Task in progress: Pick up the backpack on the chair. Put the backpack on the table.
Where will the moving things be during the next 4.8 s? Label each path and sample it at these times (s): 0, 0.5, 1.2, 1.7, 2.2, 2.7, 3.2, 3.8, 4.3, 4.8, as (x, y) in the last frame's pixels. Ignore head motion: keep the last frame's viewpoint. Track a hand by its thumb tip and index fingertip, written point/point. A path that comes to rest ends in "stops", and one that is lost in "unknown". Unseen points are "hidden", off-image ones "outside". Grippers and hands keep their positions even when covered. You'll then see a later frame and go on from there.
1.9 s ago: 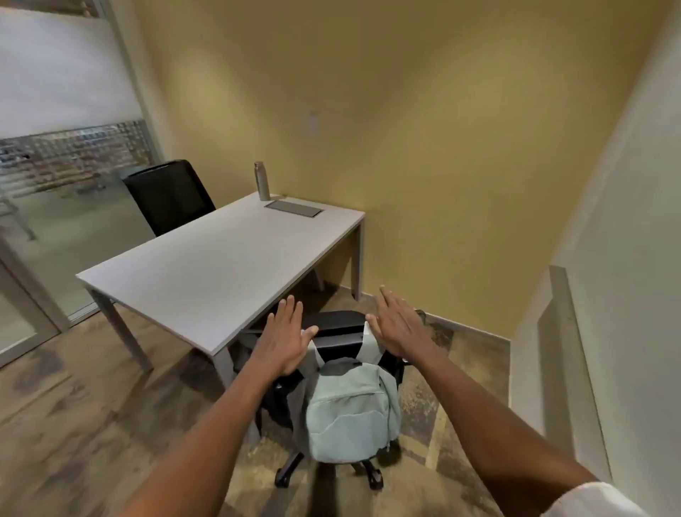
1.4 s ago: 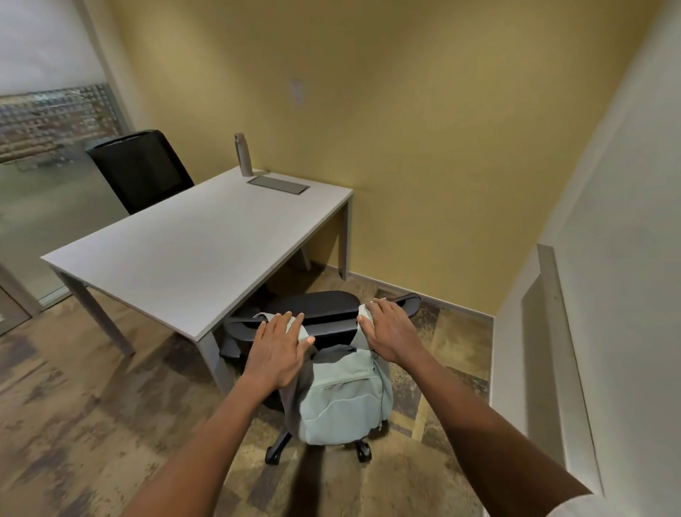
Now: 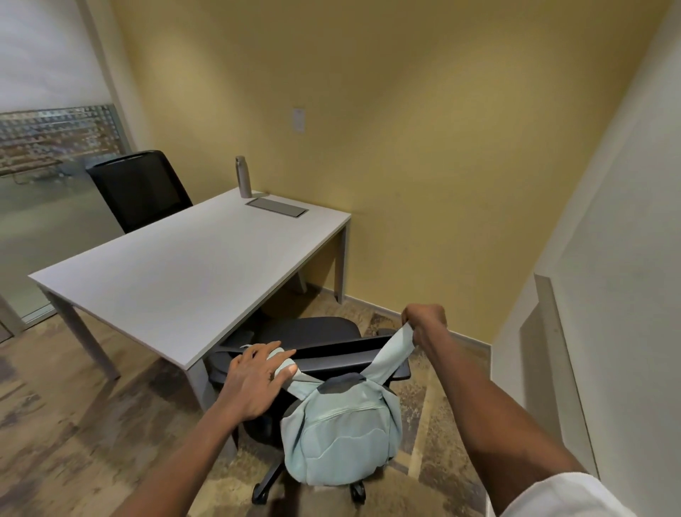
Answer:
light blue-green backpack: (340, 432) (346, 441) (326, 464) (241, 459) (180, 466) (209, 501) (292, 435) (431, 387) (552, 329) (531, 267)
left hand: (288, 363)/(292, 350) (294, 365)/(294, 353) (262, 363)/(251, 381) (216, 334)/(209, 350) (143, 323)/(137, 345) (152, 298)/(138, 352) (280, 297)/(270, 308) (430, 247)/(430, 255) (523, 204)/(523, 207) (517, 180)/(517, 182)
right hand: (404, 323)/(410, 320) (401, 327)/(401, 326) (335, 305)/(335, 300) (314, 301)/(321, 311) (209, 352)/(211, 354) (194, 340)/(188, 358) (323, 250)/(306, 259) (479, 305)/(492, 289) (581, 244)/(590, 235) (564, 210)/(578, 211)

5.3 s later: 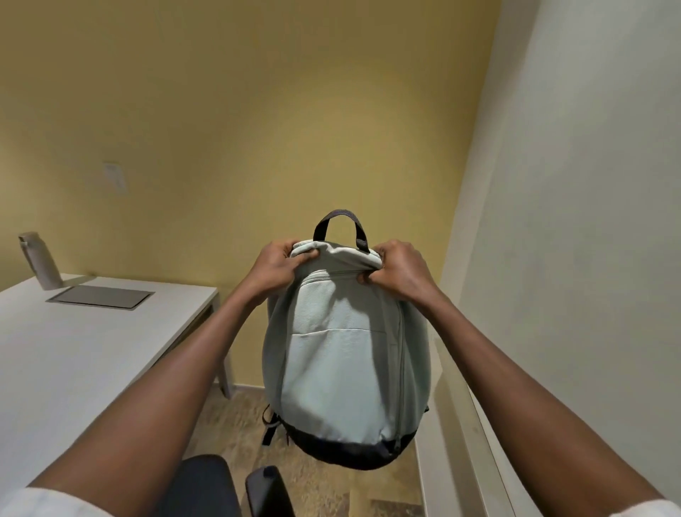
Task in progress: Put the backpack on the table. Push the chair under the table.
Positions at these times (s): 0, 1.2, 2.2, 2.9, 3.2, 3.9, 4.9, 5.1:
light blue-green backpack: (345, 354) (283, 262) (205, 245) (176, 250) (177, 252) (180, 245) (177, 254) (177, 254)
left hand: (316, 251)/(319, 250) (260, 205)/(262, 207) (180, 199)/(180, 200) (154, 203)/(151, 205) (146, 215)/(133, 219) (156, 222)/(164, 228) (186, 227)/(174, 228) (204, 229)/(189, 226)
right hand: (362, 280)/(378, 274) (289, 220)/(299, 212) (205, 213)/(214, 211) (174, 216)/(180, 219) (181, 213)/(177, 208) (179, 212)/(174, 207) (219, 224)/(219, 213) (234, 226)/(234, 215)

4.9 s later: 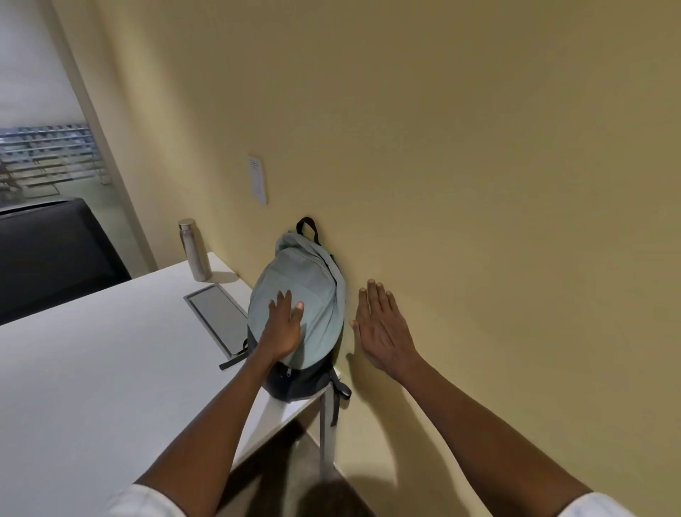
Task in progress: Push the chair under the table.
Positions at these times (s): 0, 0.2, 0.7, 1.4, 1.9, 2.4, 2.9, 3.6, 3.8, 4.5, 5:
left hand: (299, 303)/(287, 292) (316, 332)/(299, 310) (371, 420)/(349, 366) outside outside unknown
right hand: (355, 318)/(365, 289) (378, 341)/(391, 309) (461, 424)/(473, 377) outside outside unknown

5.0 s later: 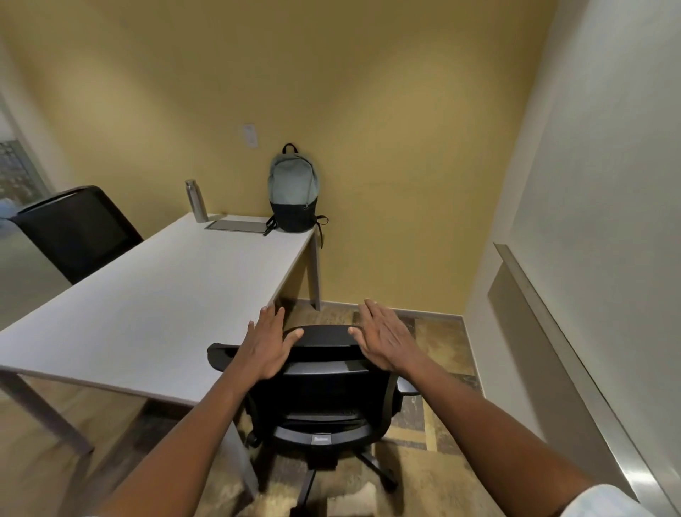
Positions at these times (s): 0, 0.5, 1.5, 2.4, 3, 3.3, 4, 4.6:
black office chair: (319, 397) (319, 397) (334, 355) (354, 300) (342, 289) (337, 273) (329, 262) (311, 256)
left hand: (298, 328)/(280, 307) (312, 369)/(292, 344) (344, 331)/(332, 306) (369, 274)/(350, 261) (356, 261)/(333, 253) (352, 249)/(329, 244) (331, 234)/(311, 235) (312, 233)/(294, 233)
right hand: (351, 327)/(362, 306) (343, 374)/(353, 343) (393, 315)/(401, 291) (403, 261)/(409, 254) (382, 249)/(385, 245) (369, 236)/(372, 230) (336, 229)/(337, 218) (319, 226)/(317, 215)

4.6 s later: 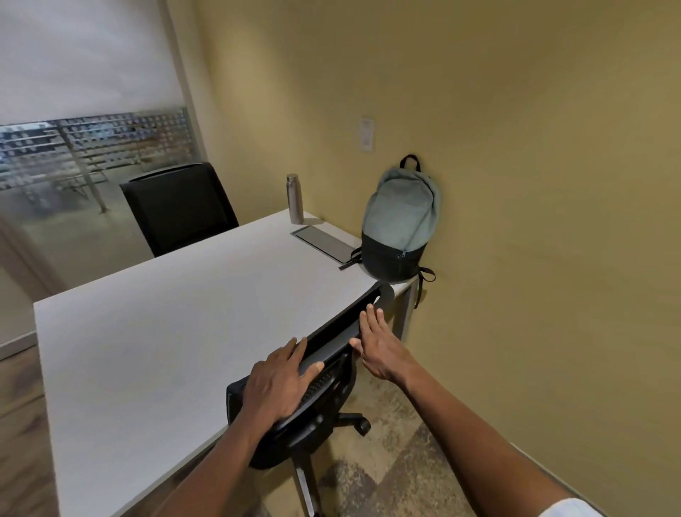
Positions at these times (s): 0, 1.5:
black office chair: (306, 397) (293, 412)
left hand: (318, 361)/(303, 335) (293, 362)/(277, 329)

